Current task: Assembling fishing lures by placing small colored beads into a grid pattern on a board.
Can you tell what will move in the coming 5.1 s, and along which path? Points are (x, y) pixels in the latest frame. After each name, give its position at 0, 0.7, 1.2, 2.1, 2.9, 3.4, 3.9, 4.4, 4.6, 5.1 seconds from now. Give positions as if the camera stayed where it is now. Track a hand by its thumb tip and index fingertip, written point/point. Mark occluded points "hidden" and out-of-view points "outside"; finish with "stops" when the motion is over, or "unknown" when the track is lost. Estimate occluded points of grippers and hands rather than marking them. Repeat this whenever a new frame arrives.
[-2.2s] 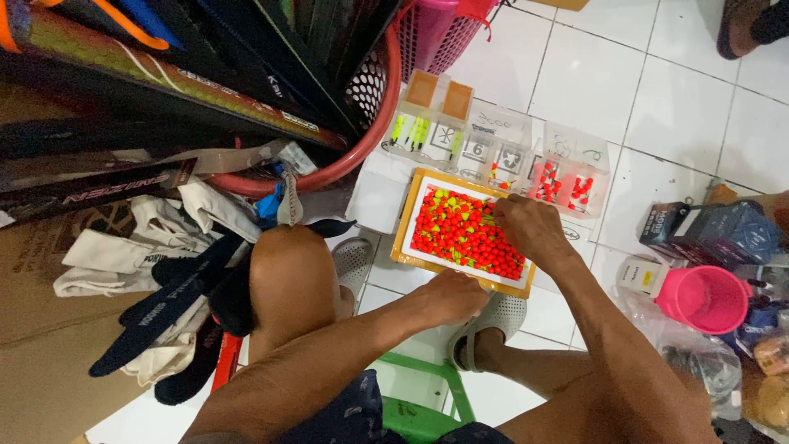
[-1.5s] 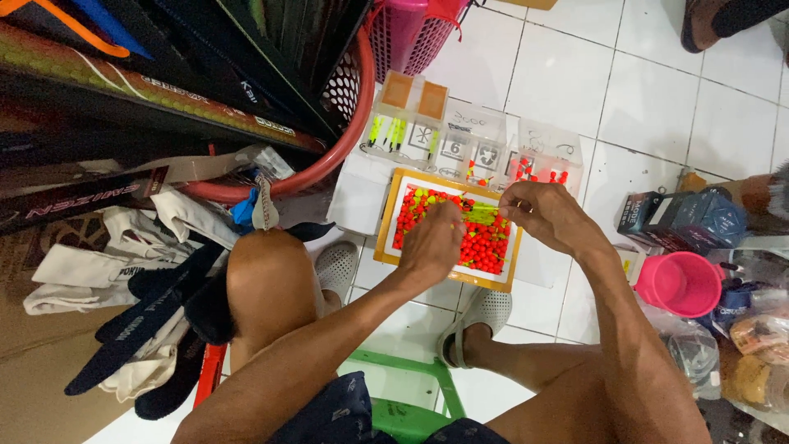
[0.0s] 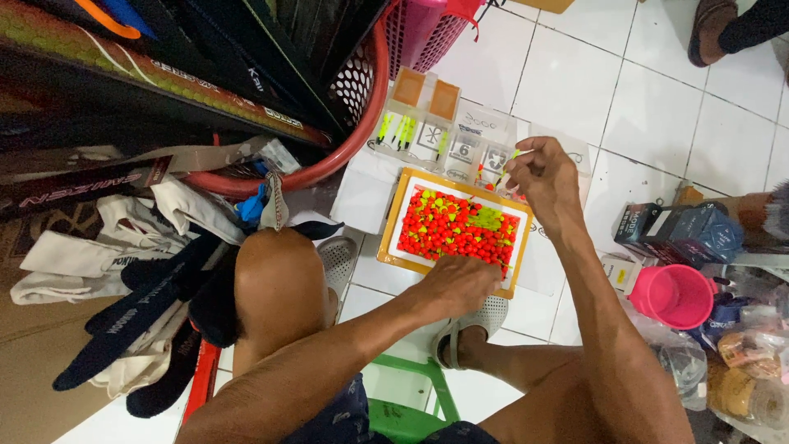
neon yellow stick float: (519, 154) (449, 122) (442, 143) stops
neon yellow stick float: hidden hidden hidden hidden hidden (491, 199) (493, 202) (485, 182) (489, 160) (449, 127)
left hand: (496, 280)/(487, 291) (466, 300)/(463, 302) (466, 305)/(457, 302) (455, 300)/(449, 301) (460, 293)/(456, 297) (470, 216)/(474, 208) (476, 211)/(476, 220) (469, 205)/(470, 214) (466, 203)/(469, 214) (494, 274)/(494, 277)
right hand: (511, 167)/(518, 148) (446, 131)/(449, 117) (454, 136)/(453, 124) (491, 225)/(484, 217) (508, 213)/(499, 208) (514, 204)/(502, 197) (508, 200)/(499, 194) (478, 196)/(477, 174) (479, 169)/(489, 148) (447, 134)/(451, 121)

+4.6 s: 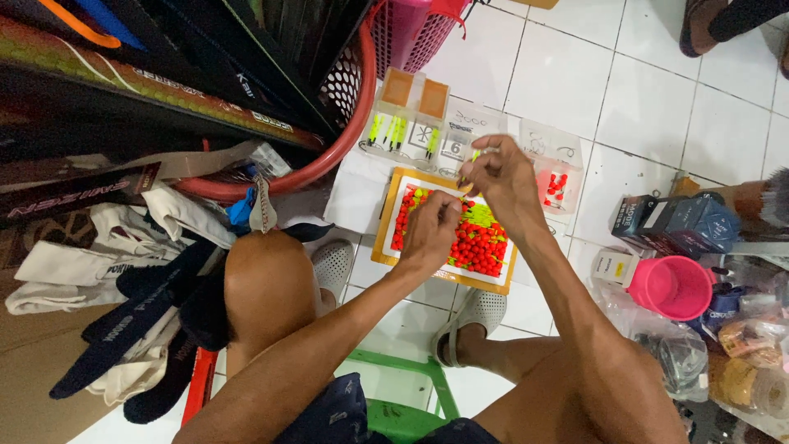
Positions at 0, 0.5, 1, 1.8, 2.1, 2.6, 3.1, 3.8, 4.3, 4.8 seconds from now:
neon yellow stick float: (475, 158) (436, 126) (425, 142) hidden hidden hidden hidden hidden hidden hidden
neon yellow stick float: hidden hidden hidden hidden hidden hidden (485, 224) (466, 193) (469, 154) (441, 131)
neon yellow stick float: hidden hidden hidden hidden hidden hidden hidden hidden (447, 205) (467, 229)
left hand: (454, 202)/(458, 213) (485, 272)/(485, 274) (485, 269)/(478, 274) (476, 300)/(463, 305) (468, 300)/(460, 304) (467, 295)/(459, 300) (467, 232)/(475, 215) (461, 208)/(475, 214) (444, 219)/(458, 224) (462, 235)/(470, 243)
right hand: (465, 167)/(474, 145) (434, 133)/(438, 120) (432, 132)/(438, 113) (488, 205)/(483, 204) (481, 222)/(477, 220) (495, 224)/(491, 224) (501, 231)/(502, 234) (469, 200)/(469, 186) (466, 162)/(471, 148) (445, 137)/(447, 124)

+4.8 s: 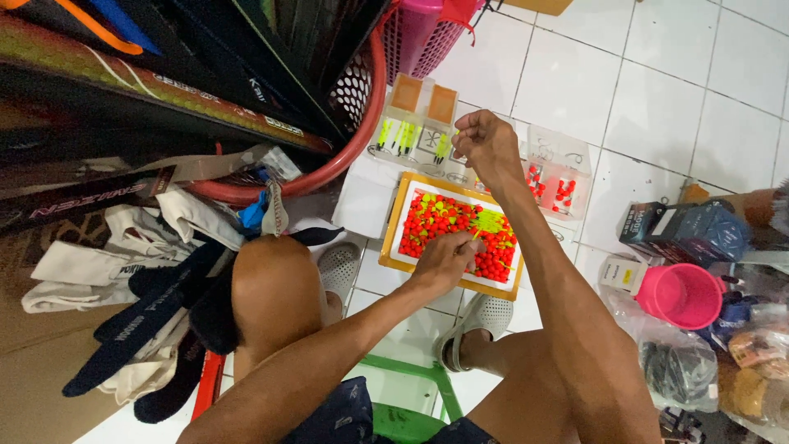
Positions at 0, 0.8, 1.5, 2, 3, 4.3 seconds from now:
neon yellow stick float: (476, 234) (457, 202) (452, 189) (460, 196) (485, 228) (440, 134)
left hand: (471, 241)/(479, 248) (453, 215)/(472, 221) (450, 201)/(466, 213) (460, 206)/(472, 222) (482, 232)/(480, 228) (440, 146)/(446, 137)
right hand: (456, 143)/(458, 130) (455, 179)/(449, 183) (462, 177)/(455, 182) (464, 184)/(461, 181) (495, 242)/(486, 213) (540, 217)/(537, 204)

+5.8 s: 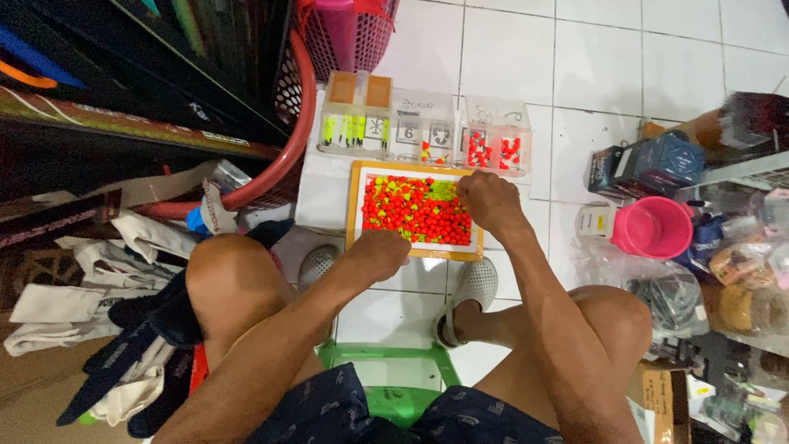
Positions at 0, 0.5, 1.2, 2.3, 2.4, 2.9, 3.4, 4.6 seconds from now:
small red bead float: hidden hidden (441, 180) (420, 178) (420, 178) (418, 177) (508, 142) hidden
left hand: (405, 260)/(395, 263) (408, 264)/(398, 265) (409, 186)/(421, 180) (412, 168)/(414, 179) (411, 168)/(414, 182) (412, 175)/(419, 189) (401, 170)/(409, 184) (403, 168)/(411, 184)
right hand: (467, 200)/(460, 195) (451, 205)/(444, 198) (441, 188)/(438, 178) (420, 182)/(422, 171) (417, 187)/(421, 174) (419, 179)/(422, 178) (510, 149)/(508, 140) (474, 216)/(466, 204)

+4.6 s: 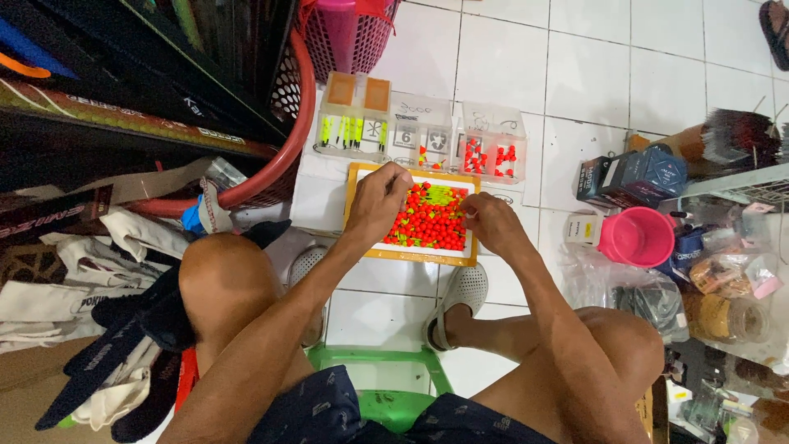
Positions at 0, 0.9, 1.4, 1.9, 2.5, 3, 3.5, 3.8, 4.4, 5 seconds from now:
small red bead float: hidden hidden hidden (451, 203) (435, 204) (432, 206) (516, 179) hidden hidden hidden
left hand: (404, 173)/(411, 189) (406, 175)/(411, 191) (408, 176)/(413, 191) (414, 196)/(423, 198) (433, 207)/(431, 192) (421, 207)/(428, 191) (414, 194)/(424, 185) stops
right hand: (469, 222)/(462, 210) (459, 222)/(454, 212) (456, 220)/(450, 213) (454, 206)/(447, 199) (434, 205)/(433, 196) (437, 207)/(433, 197) (519, 187)/(516, 181) (525, 173)/(526, 163) (456, 224)/(444, 212) (450, 220)/(441, 216)

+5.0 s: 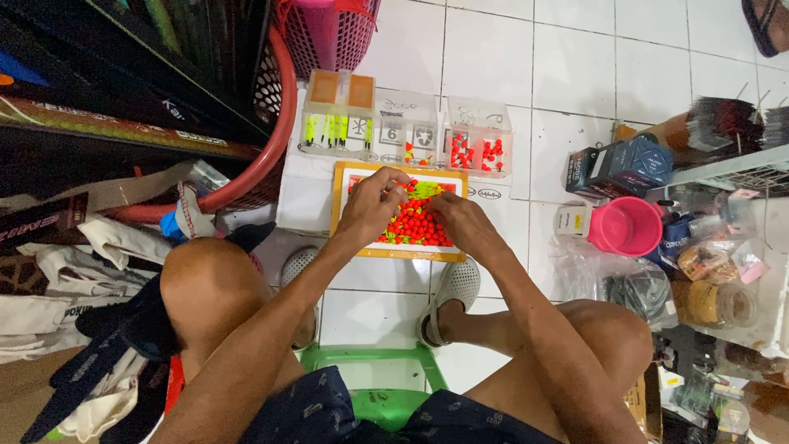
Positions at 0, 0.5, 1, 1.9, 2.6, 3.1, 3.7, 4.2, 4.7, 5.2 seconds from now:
small red bead float: hidden (439, 200) (421, 207) (475, 181) hidden hidden hidden hidden hidden hidden
small red bead float: hidden hidden hidden hidden hidden hidden hidden (421, 214) (434, 197) (446, 189)
left hand: (396, 189)/(408, 183) (402, 201)/(412, 192) (413, 207)/(418, 208) (406, 195)/(409, 197) (403, 194)/(405, 195) (404, 193)/(406, 195) (404, 199)/(408, 198) (417, 213)/(418, 204) (405, 192)/(415, 190) (409, 199)/(415, 195)
right hand: (437, 216)/(428, 212) (438, 206)/(434, 199) (425, 207)/(423, 202) (480, 186)/(475, 179) (485, 173)/(482, 163) (447, 230)/(441, 218) (448, 224)/(441, 214) (422, 220)/(416, 205) (434, 202)/(427, 190) (452, 195)/(447, 195)

